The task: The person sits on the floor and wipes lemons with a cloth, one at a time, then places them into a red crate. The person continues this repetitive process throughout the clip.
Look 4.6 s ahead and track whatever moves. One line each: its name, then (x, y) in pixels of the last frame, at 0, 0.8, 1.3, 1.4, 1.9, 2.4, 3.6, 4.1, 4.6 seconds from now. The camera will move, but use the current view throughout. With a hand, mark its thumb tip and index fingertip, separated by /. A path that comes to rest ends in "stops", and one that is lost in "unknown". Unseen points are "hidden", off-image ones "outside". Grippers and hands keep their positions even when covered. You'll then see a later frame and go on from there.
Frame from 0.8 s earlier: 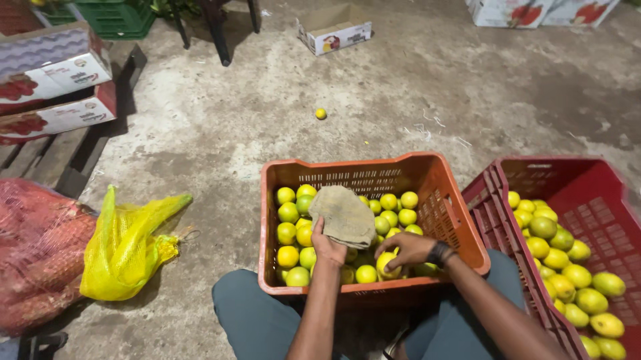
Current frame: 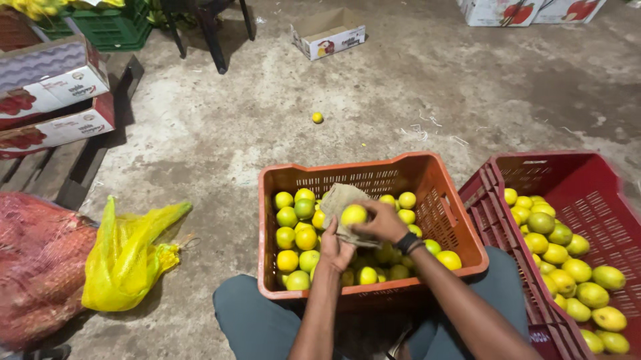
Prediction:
yellow lemon: (354, 216) (350, 220) (350, 217) (357, 208) (356, 208) (359, 208) (354, 233) (353, 233) (355, 217)
right hand: (351, 227)/(352, 205) (350, 218)/(352, 205) (345, 219)/(347, 200) (349, 214)/(355, 198) (350, 221)/(355, 196) (353, 220)/(358, 197) (348, 229)/(352, 217) (341, 234)/(351, 223) (349, 230)/(356, 205)

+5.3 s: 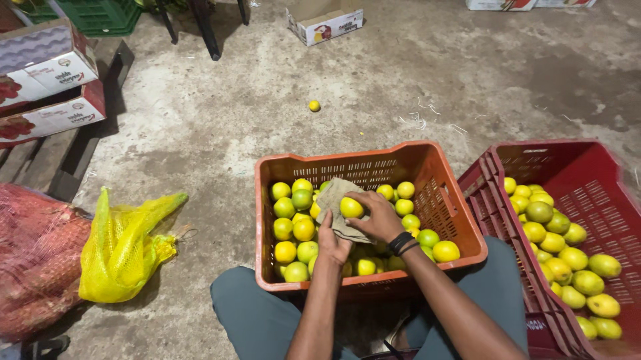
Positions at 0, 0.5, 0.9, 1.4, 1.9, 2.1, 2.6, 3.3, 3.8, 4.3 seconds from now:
beige wiping cloth: (338, 207) (336, 203) (342, 198) (341, 197) (346, 196) (340, 204) stops
yellow lemon: (352, 207) (351, 203) (356, 209) (354, 214) (354, 216) (355, 203) (361, 196) stops
right hand: (348, 224)/(348, 197) (347, 217)/(351, 192) (347, 221)/(351, 198) (350, 227)/(352, 200) (352, 227)/(354, 201) (351, 220)/(355, 194) (356, 212)/(361, 185) (356, 206)/(365, 184) (361, 215)/(355, 187) (364, 212)/(359, 184)

